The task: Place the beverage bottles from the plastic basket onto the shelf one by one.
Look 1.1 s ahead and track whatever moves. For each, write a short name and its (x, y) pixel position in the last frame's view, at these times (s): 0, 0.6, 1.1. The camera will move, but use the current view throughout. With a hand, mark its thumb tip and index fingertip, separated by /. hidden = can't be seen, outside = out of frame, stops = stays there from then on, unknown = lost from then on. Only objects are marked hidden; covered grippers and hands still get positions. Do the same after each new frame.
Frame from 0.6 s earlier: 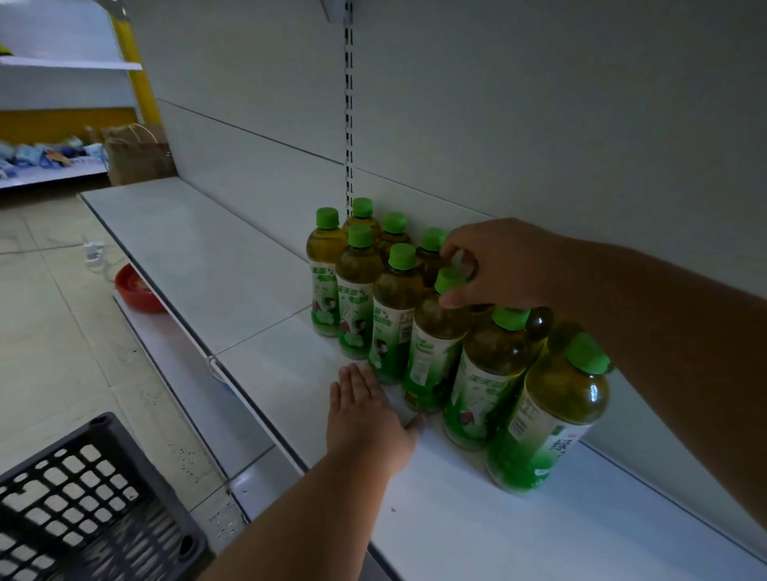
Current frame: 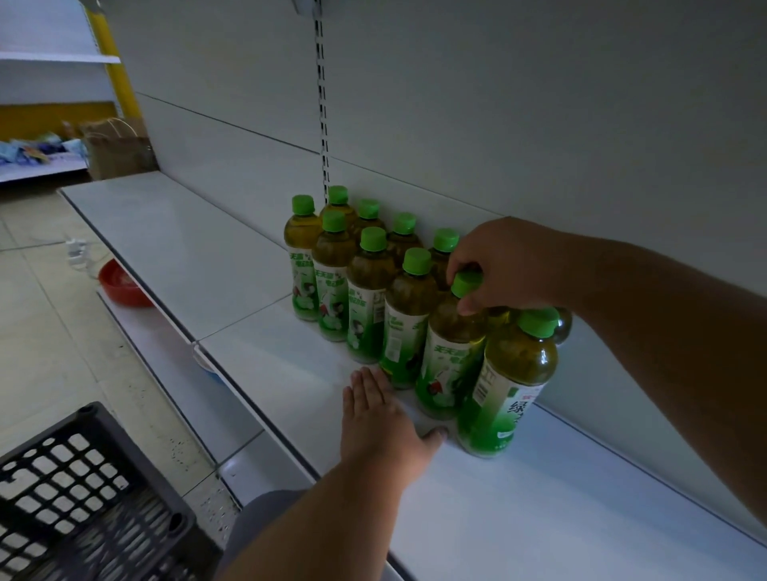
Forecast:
left hand: (442, 423)/(369, 360) (486, 457)/(399, 382) (484, 457)/(400, 384)
right hand: (452, 307)/(444, 276) (515, 356)/(524, 321) (506, 350)/(513, 318)

